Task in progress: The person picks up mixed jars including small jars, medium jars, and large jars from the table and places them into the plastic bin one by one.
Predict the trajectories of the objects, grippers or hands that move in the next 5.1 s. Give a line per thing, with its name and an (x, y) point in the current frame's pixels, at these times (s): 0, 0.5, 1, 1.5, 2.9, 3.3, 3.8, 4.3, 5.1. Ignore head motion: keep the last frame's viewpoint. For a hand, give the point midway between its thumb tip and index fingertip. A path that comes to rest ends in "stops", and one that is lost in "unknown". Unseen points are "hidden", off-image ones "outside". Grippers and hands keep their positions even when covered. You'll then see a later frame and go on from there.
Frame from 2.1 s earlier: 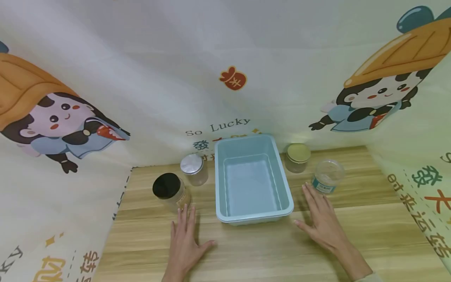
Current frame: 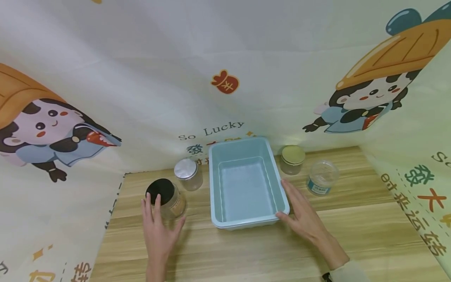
left hand: (172, 201) (168, 197) (165, 196) (163, 193) (161, 188) (162, 188) (161, 188) (162, 187) (164, 184)

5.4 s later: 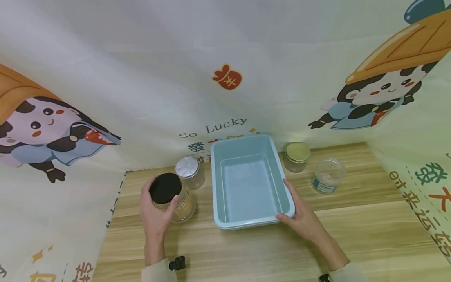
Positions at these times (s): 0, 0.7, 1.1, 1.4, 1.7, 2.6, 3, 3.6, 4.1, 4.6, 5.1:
large clear jar with black lid: (173, 197) (177, 192) (178, 188) (180, 188) (183, 186) (190, 180) (195, 177) (206, 174) (213, 169) (230, 166) (238, 166)
left hand: (166, 183) (171, 177) (178, 175) (181, 175) (184, 173) (194, 170) (200, 167) (214, 163) (222, 158) (239, 156) (247, 158)

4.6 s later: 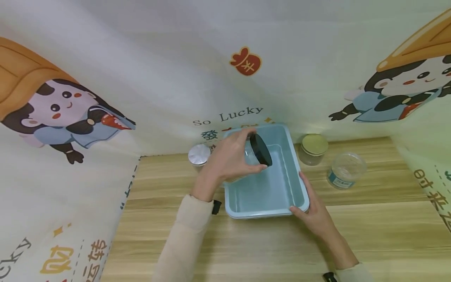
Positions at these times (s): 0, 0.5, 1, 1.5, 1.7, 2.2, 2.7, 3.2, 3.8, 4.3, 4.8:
large clear jar with black lid: (244, 157) (252, 158) (256, 163) (260, 168) (261, 170) (261, 177) (264, 183) (266, 186) (260, 197) stops
left hand: (253, 147) (261, 150) (266, 154) (271, 161) (272, 163) (273, 170) (276, 175) (277, 179) (278, 177) (277, 171) (273, 165)

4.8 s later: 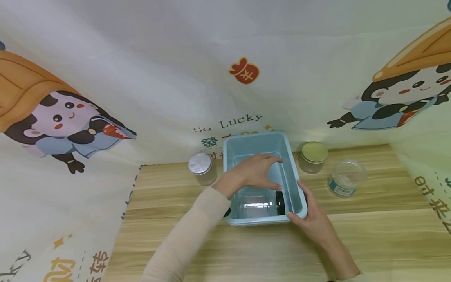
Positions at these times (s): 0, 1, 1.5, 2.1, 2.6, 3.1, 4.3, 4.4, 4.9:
left hand: (274, 172) (253, 159) (241, 155) (231, 152) (218, 151) (210, 151) (197, 157) stops

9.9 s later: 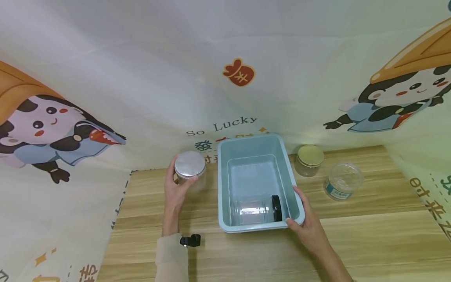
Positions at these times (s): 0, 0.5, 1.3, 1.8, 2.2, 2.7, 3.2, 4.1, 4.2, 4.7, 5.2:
clear jar with silver lid: (192, 171) (194, 169) (202, 165) (206, 164) (215, 161) (220, 161) (232, 162) (244, 163) (244, 163) (247, 166) (251, 171)
left hand: (186, 163) (192, 162) (201, 160) (206, 159) (215, 158) (220, 158) (232, 159) (246, 159) (246, 160) (248, 163) (253, 167)

